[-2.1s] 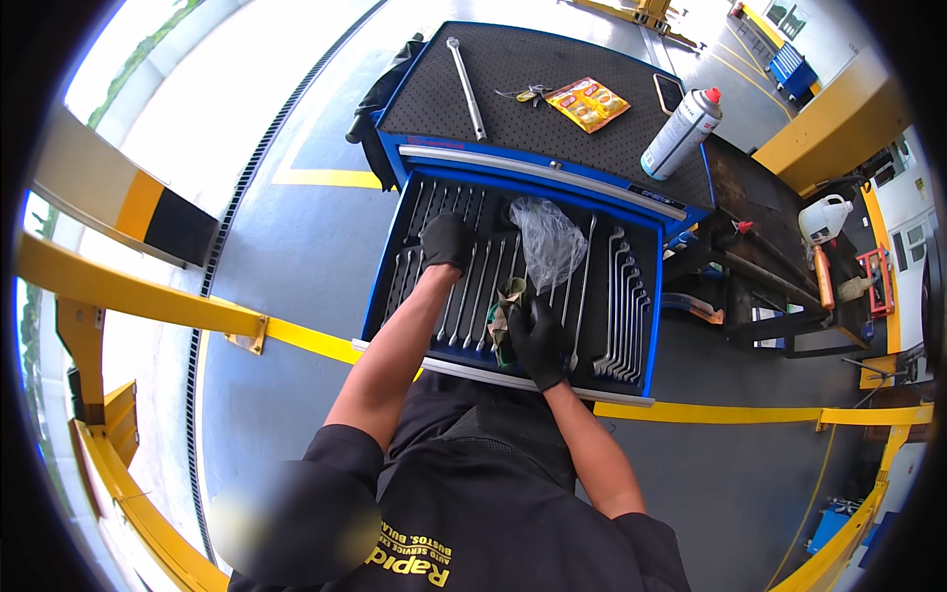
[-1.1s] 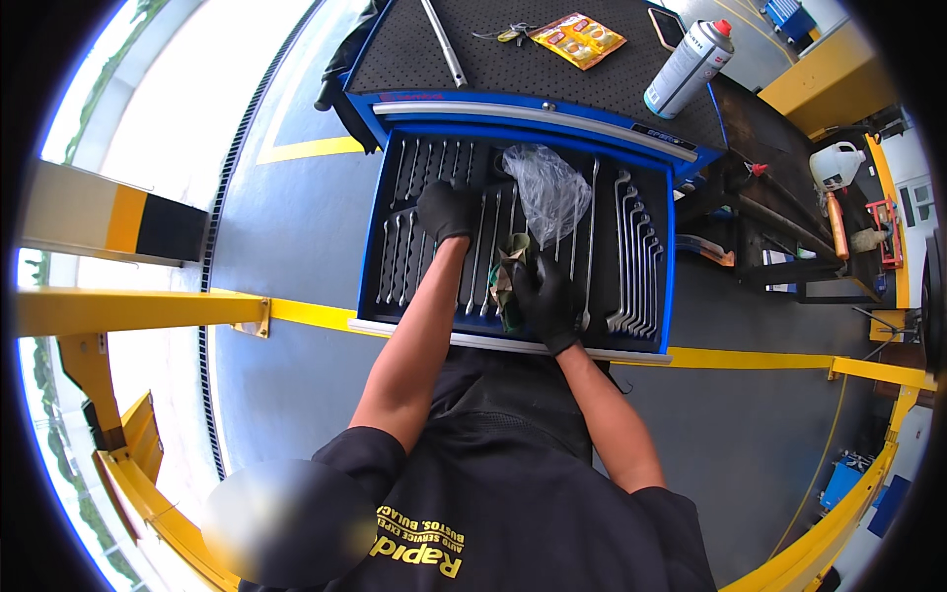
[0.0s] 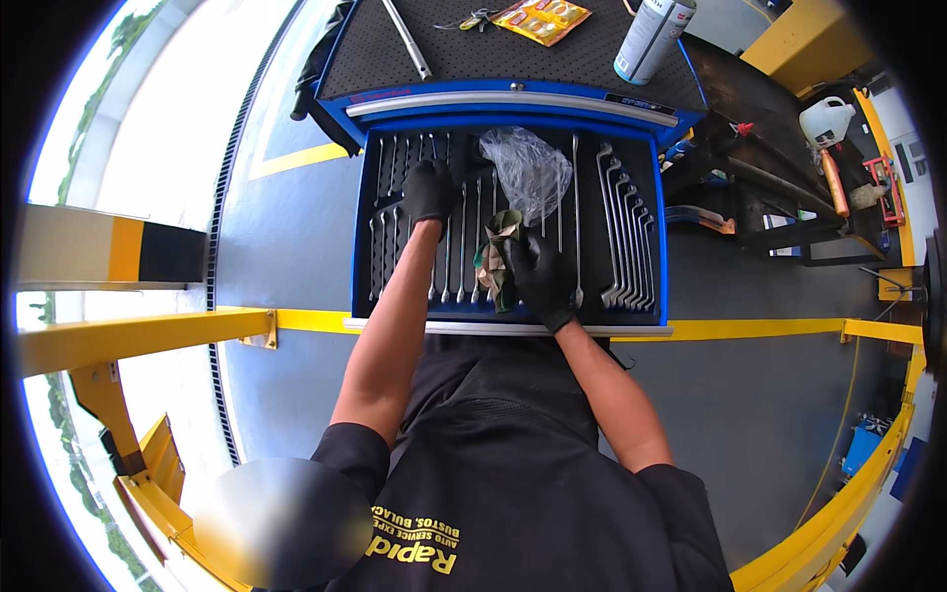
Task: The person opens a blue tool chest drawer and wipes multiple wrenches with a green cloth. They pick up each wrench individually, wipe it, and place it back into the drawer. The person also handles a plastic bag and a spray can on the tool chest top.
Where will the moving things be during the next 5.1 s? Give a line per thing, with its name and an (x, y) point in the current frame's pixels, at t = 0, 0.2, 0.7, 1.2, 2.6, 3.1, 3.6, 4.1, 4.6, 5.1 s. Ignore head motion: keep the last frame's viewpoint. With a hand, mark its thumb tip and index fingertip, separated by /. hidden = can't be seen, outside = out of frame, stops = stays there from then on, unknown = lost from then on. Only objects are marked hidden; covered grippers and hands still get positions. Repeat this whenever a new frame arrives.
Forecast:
green and tan cloth: (499, 258) (516, 247) (505, 241) (467, 267) (478, 282) (488, 261) (490, 241) (480, 246) (486, 245) (495, 250)
clear plastic bag: (527, 170) (527, 170) (527, 170) (524, 163) outside stops
small silver open-end wrench: (434, 154) (452, 165) hidden hidden (448, 246) (464, 231) (478, 229) stops
left hand: (438, 161)/(432, 172) (450, 184)/(459, 201) (483, 245)/(491, 231) (461, 250)/(472, 244) (467, 249)/(477, 249) (474, 236)/(487, 237) (489, 267)/(487, 240) (475, 237)/(483, 229) (479, 245)/(485, 226) (481, 240)/(490, 233)
right hand: (510, 244)/(514, 232) (536, 236)/(531, 223) (515, 218)/(504, 211) (529, 166)/(551, 144) (508, 218)/(506, 203) (490, 280)/(483, 246) (491, 256)/(494, 224) (483, 267)/(487, 234) (490, 255)/(493, 233) (492, 270)/(489, 238)

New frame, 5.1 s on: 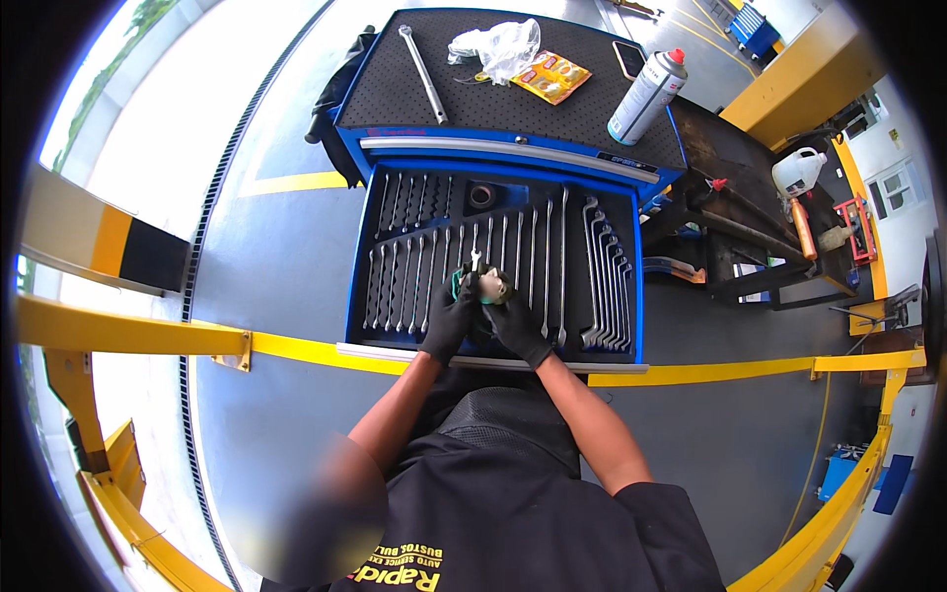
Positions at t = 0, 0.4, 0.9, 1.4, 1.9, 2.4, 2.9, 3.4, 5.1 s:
green and tan cloth: (485, 290) (483, 302) (488, 294) (467, 306) (465, 308) (463, 310) (464, 308) (470, 307) (480, 285)
small silver open-end wrench: (473, 274) (460, 260) (458, 275) (422, 194) (435, 193) stops
left hand: (474, 280)/(482, 274) (459, 264)/(471, 276) (462, 270)/(471, 270) (425, 196)/(420, 180) (442, 191)/(430, 185) (440, 189)/(434, 180) (434, 213)/(434, 184) (438, 217)/(430, 219) (497, 324)/(494, 318)
right hand: (480, 309)/(480, 279) (488, 309)/(485, 290) (497, 297)/(495, 282) (475, 305)/(483, 299) (473, 309)/(474, 297) (468, 310)/(471, 298) (470, 309)/(471, 295) (476, 305)/(482, 299) (498, 285)/(491, 271)

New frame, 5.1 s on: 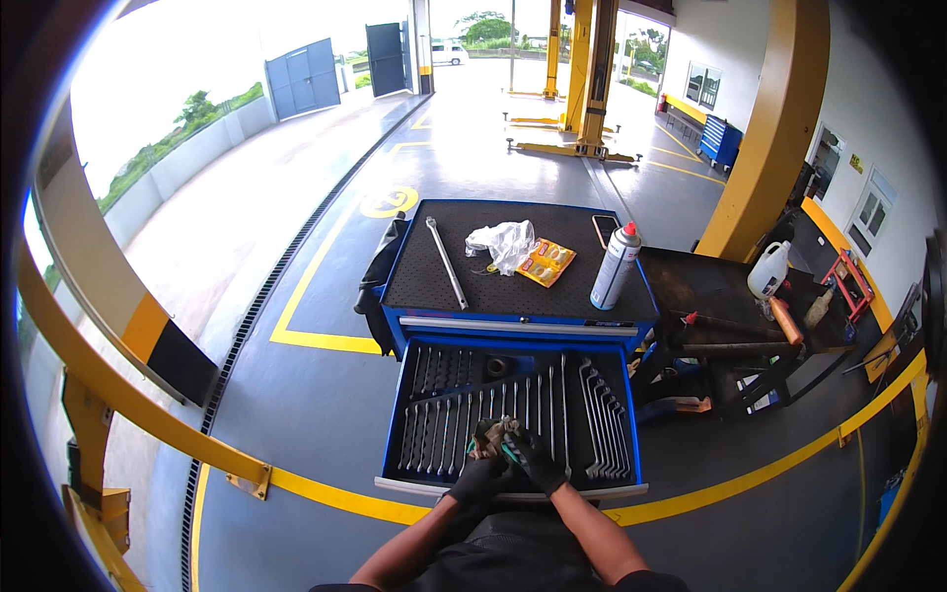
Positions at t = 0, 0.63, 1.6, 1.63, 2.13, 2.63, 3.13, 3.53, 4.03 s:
green and tan cloth: (496, 440) (493, 438) (514, 434) (523, 431) (553, 441) (529, 466) (526, 459) (555, 436) (545, 441)
small silver open-end wrench: hidden (509, 426) (533, 421) (539, 422) (556, 468) (570, 447) (552, 446) (554, 483) (546, 481)
left hand: (511, 469)/(508, 466) (507, 464)/(501, 462) (519, 466)/(513, 472) (522, 465)/(515, 471) (527, 504)/(522, 504) (530, 499)/(523, 500) (518, 508)/(509, 512) (530, 516)/(518, 523) (527, 513)/(518, 514)
right hand: (511, 439)/(505, 428) (505, 438)/(500, 437) (530, 430)/(524, 428) (536, 424)/(530, 425) (577, 437)/(565, 437) (555, 459)/(542, 472) (551, 452)/(540, 450) (576, 432)/(572, 422) (572, 438)/(557, 430)

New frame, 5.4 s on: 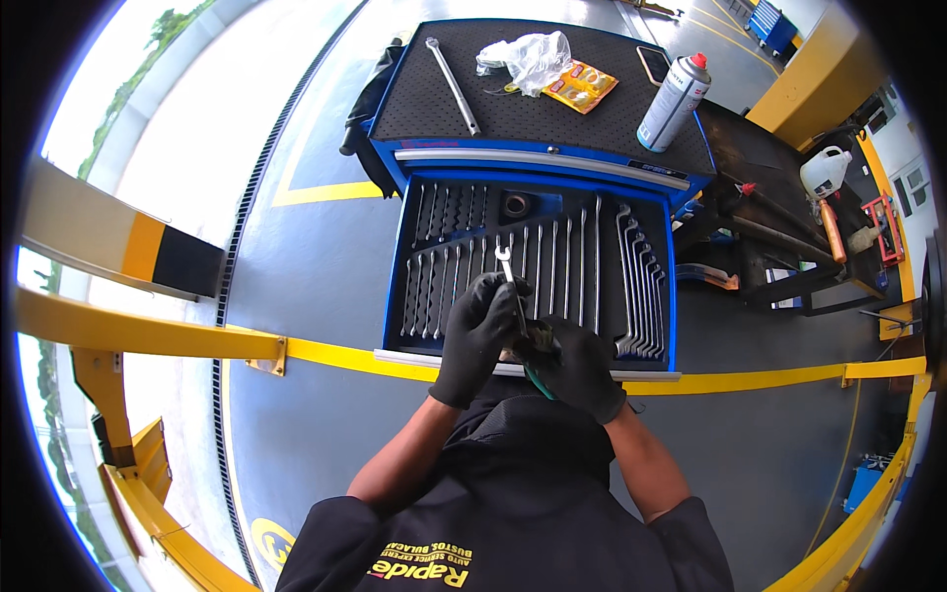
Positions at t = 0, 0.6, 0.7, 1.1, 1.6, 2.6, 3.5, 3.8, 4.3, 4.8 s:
green and tan cloth: (533, 352) (555, 300) (555, 301) (555, 303) (556, 306) (559, 305) (530, 281) (571, 261) (566, 274) (525, 303)
small silver open-end wrench: (513, 289) (454, 200) stops
small silver open-end wrench: (432, 210) hidden hidden hidden hidden (430, 214) (556, 254) (570, 310) (570, 318) (545, 257)
left hand: (510, 289)/(526, 294) (457, 194)/(453, 187) (464, 195)/(458, 193) (460, 203)/(457, 197) (462, 208)/(461, 200) (442, 237)/(440, 240) (537, 332)/(525, 328) (537, 354)/(537, 352) (541, 354)/(538, 355) (517, 349)/(519, 333)
right hand: (519, 349)/(532, 329) (558, 292)/(570, 285) (560, 293)/(571, 286) (561, 294)/(569, 286) (561, 298)/(570, 290) (562, 297)/(575, 294) (553, 298)/(542, 279) (609, 260)/(595, 244) (585, 284)/(581, 266) (535, 325)/(534, 286)

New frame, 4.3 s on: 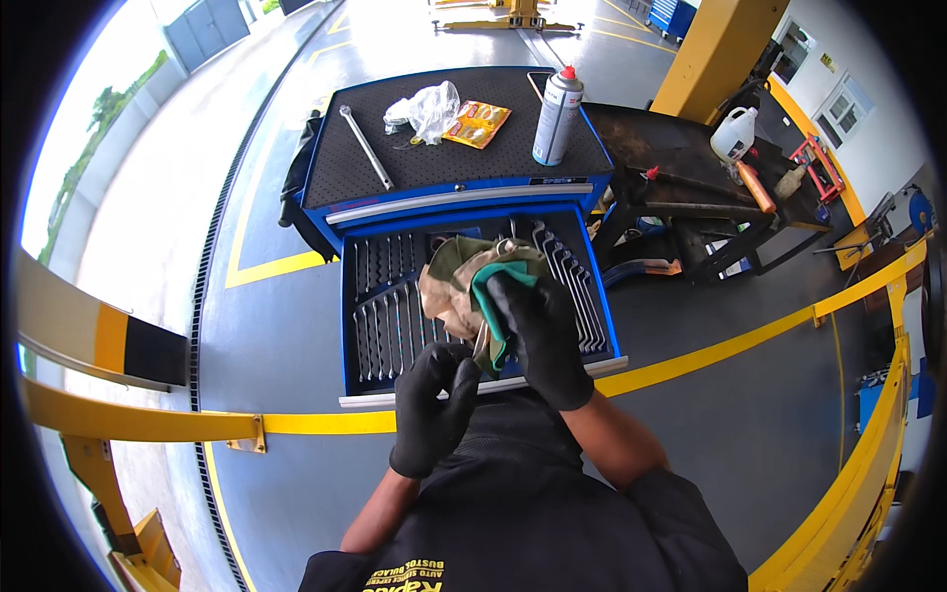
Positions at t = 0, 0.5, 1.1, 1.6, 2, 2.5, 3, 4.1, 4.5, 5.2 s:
green and tan cloth: (473, 290) (443, 321) (452, 376) (471, 327) (459, 355) (467, 328) (487, 321) (526, 332) (525, 328) (527, 324)
small silver open-end wrench: (485, 326) (452, 279) (395, 352) (370, 356) (391, 339) (417, 316) (375, 315) (367, 263) stops
left hand: (472, 364)/(470, 366) (450, 365)/(447, 350) (385, 351)/(423, 345) (352, 356)/(392, 313) (388, 327)/(419, 291) (417, 311)/(439, 284) (384, 308)/(392, 292) (380, 269)/(382, 256) (377, 274)/(380, 259) (383, 288)/(378, 290)
right hand: (490, 294)/(487, 281) (455, 338)/(450, 306) (444, 392)/(436, 353) (484, 340)/(475, 318) (456, 355)/(453, 334) (463, 354)/(458, 320) (491, 325)/(493, 308) (529, 336)/(535, 325) (529, 332)/(531, 317) (529, 328)/(532, 312)

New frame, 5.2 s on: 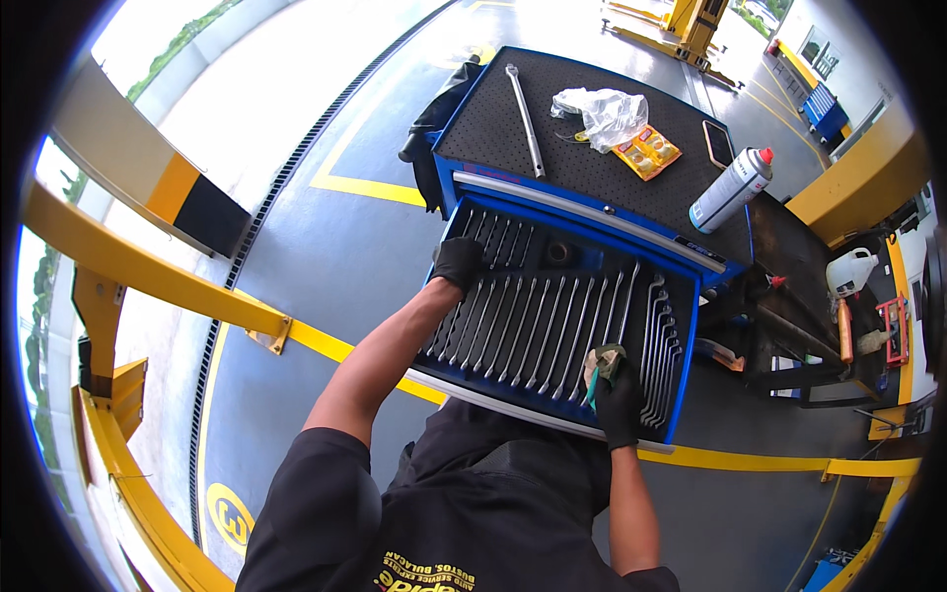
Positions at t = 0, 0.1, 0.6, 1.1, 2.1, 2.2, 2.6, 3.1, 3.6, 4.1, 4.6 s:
green and tan cloth: (602, 367) (602, 367) (611, 364) (576, 339) (652, 374) (648, 380) (628, 382) (594, 411) (599, 408) (566, 428) (614, 401)
silver open-end wrench: (463, 234) (465, 232) (458, 251) (600, 349) (617, 421) (612, 424) (626, 405) (647, 389) (644, 371) (515, 384) (553, 396)
left hand: (476, 264)/(471, 263) (483, 259)/(477, 260) (455, 262)/(452, 273) (566, 407)/(559, 408) (551, 440)/(554, 452) (552, 437)/(553, 454) (563, 447)/(545, 465) (570, 440)/(558, 457) (530, 410)/(539, 420) (507, 371)/(551, 362) (564, 410)/(576, 384)
right hand: (602, 372)/(612, 358) (603, 372)/(611, 357) (618, 358)/(621, 348) (594, 346)/(593, 324) (692, 369)/(682, 343) (665, 386)/(659, 360) (651, 381)/(644, 365) (600, 419)/(600, 393) (613, 409)/(607, 394) (542, 431)/(549, 397) (602, 405)/(615, 374)

